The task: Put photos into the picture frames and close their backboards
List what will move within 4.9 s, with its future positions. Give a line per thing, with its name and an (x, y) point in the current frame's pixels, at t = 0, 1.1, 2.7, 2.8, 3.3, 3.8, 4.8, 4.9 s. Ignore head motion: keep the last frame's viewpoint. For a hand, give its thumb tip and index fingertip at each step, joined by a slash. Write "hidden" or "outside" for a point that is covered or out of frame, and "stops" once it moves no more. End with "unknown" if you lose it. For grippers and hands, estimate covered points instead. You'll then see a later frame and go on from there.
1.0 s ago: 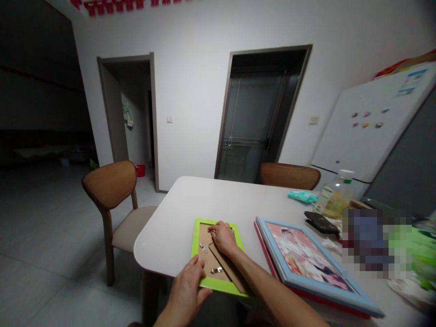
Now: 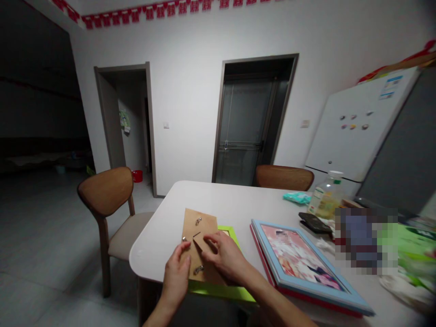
green picture frame: (222, 263) (218, 253) (224, 260) stops
brown backboard with stand: (203, 247) (165, 254) (165, 254) (165, 254) (165, 254) (165, 254) (167, 254) (169, 254)
photo of a girl with cream backing card: hidden (214, 246) (193, 254) (192, 253) (198, 242) (227, 257) (220, 257) (223, 258)
left hand: (189, 256)/(189, 244) (223, 278)/(218, 249) (188, 285)/(197, 260) (190, 286)/(199, 258) (191, 249)/(192, 239) (208, 283)/(208, 260) (165, 286)/(172, 258) (155, 284)/(161, 258)
right hand: (207, 250)/(205, 240) (233, 243)/(236, 226) unknown

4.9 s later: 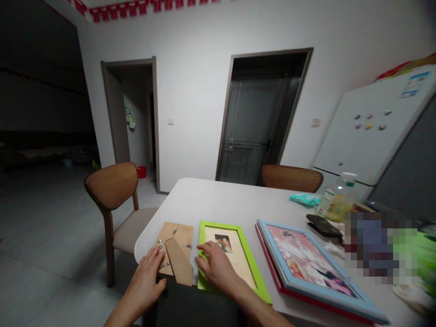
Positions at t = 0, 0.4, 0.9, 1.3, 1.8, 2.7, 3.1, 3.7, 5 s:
brown backboard with stand: (174, 250) (174, 247) (228, 258) (225, 254) (224, 255) (222, 257) (222, 257) (222, 257) (221, 261)
left hand: (159, 278)/(166, 252) (161, 269)/(164, 251) (218, 282)/(220, 266) (218, 284)/(219, 270) (219, 294)/(218, 269) (214, 296)/(213, 265) (212, 297)/(213, 266) (212, 297)/(214, 267) (219, 303)/(223, 273)
right hand: (201, 257)/(199, 248) (180, 269)/(176, 250) (249, 278)/(236, 263) (239, 274)/(231, 263) (230, 285)/(222, 283) (239, 248)/(234, 251) (230, 250)/(227, 255) (207, 252)/(205, 259) (230, 234)/(228, 235)

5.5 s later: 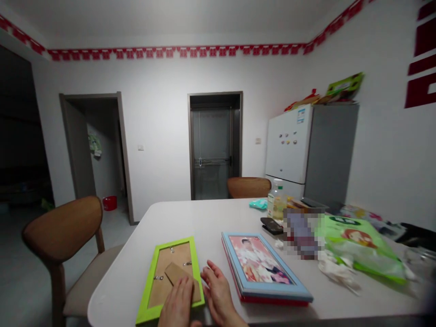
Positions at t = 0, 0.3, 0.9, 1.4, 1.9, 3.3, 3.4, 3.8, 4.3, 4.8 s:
green picture frame: (173, 275) (169, 253) (249, 245) (253, 253) (196, 233) (186, 244) (186, 244) (192, 234) (190, 236) (193, 229)
photo of a girl with cream backing card: hidden hidden (248, 242) (251, 250) (195, 231) hidden hidden (193, 233) (192, 234) (195, 225)
light blue picture frame: (259, 262) (259, 262) (259, 262) (263, 287) (200, 254) (186, 252) (186, 252) (186, 252) (175, 256) (177, 228)
red picture frame: (262, 298) (262, 298) (262, 298) (270, 298) (202, 260) (175, 244) stops
left hand: (187, 314)/(193, 280) (169, 262)/(172, 243) (238, 264)/(225, 245) (245, 287)/(227, 254) (183, 253)/(176, 234) (164, 198)/(177, 220) (166, 203)/(179, 224) (184, 252)/(187, 257) (190, 250)/(193, 249) (203, 232)/(200, 229)
right hand: (204, 264)/(207, 257) (194, 255)/(192, 254) (270, 251)/(262, 240) (276, 261)/(268, 261) (208, 237)/(205, 235) (192, 197)/(190, 220) (189, 202)/(187, 223) (196, 258)/(192, 250) (197, 259)/(192, 251) (207, 241)/(200, 237)

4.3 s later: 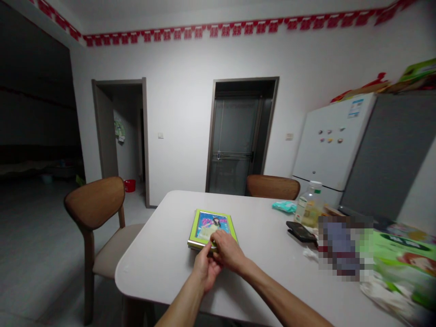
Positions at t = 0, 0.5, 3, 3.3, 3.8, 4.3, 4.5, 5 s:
green picture frame: (213, 228) (218, 222) hidden (220, 282) stops
photo of a girl with cream backing card: (213, 226) (219, 219) hidden hidden hidden hidden hidden hidden
light blue picture frame: (199, 245) (201, 219) (209, 217) stops
left hand: (211, 242)/(214, 241) (229, 227)/(225, 224) unknown
right hand: (218, 252)/(213, 244) (232, 237)/(224, 231) (221, 238)/(219, 224) (227, 243)/(225, 232) (236, 274)/(229, 267) (223, 267)/(219, 262) (201, 276)/(200, 279) (215, 276)/(209, 273)

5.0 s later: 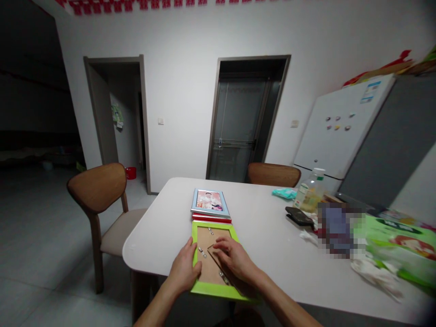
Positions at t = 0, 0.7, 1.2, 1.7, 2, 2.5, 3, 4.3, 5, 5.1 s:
green picture frame: (219, 257) (219, 257) (217, 256) (218, 255) (220, 257) (223, 266) (223, 257) (232, 259) stops
brown backboard with stand: (219, 257) (219, 257) (219, 257) (218, 254) (219, 256) (200, 246) (169, 250) (165, 251) stops
photo of a girl with cream backing card: hidden hidden hidden hidden hidden hidden (221, 255) (195, 255) (194, 253) (192, 252)
left hand: (198, 263)/(196, 243) (198, 262)/(196, 243) (198, 262)/(197, 242) (197, 262)/(194, 242) (200, 260)/(195, 242) (179, 237)/(180, 242) (154, 244)/(154, 238) (170, 267)/(172, 253) (184, 290)/(199, 263) (185, 276)/(200, 257)
right hand: (216, 253)/(210, 251) (221, 264)/(212, 255) (210, 231)/(208, 233) (219, 261)/(218, 254) (222, 256)/(219, 254) (215, 241)/(213, 233) (241, 250)/(240, 235) (248, 250)/(246, 241) (215, 252)/(208, 245) (208, 248)/(201, 240)

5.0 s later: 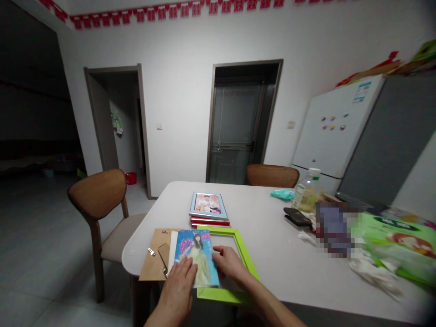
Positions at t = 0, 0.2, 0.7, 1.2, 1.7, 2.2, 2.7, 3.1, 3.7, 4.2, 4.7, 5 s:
brown backboard with stand: (160, 255) (160, 255) (160, 255) (160, 255) (160, 255) (160, 255) (160, 255) (160, 255) (169, 252) (222, 262) stops
photo of a girl with cream backing card: (193, 258) (191, 257) (196, 237) (220, 250) (226, 257) (226, 258) (225, 259) (224, 262) (225, 261) hidden hidden hidden
left hand: (183, 295)/(198, 268) (184, 281)/(199, 261) (189, 256)/(196, 240) (202, 248)/(198, 238) (211, 284)/(213, 264) (218, 289)/(215, 266) (220, 283)/(218, 270) (202, 282)/(204, 262) (157, 278)/(163, 257) (216, 290)/(218, 274) (223, 303)/(222, 279) (222, 306)/(220, 278)
right hand: (214, 256)/(208, 250) (207, 252)/(199, 244) (208, 236)/(204, 233) (230, 242)/(224, 239) (236, 247)/(227, 240) (239, 249)/(230, 245) (233, 251)/(238, 250) (229, 251)/(230, 247) (179, 271)/(176, 254) (240, 280)/(233, 271) (239, 283)/(230, 271) (236, 284)/(230, 282)

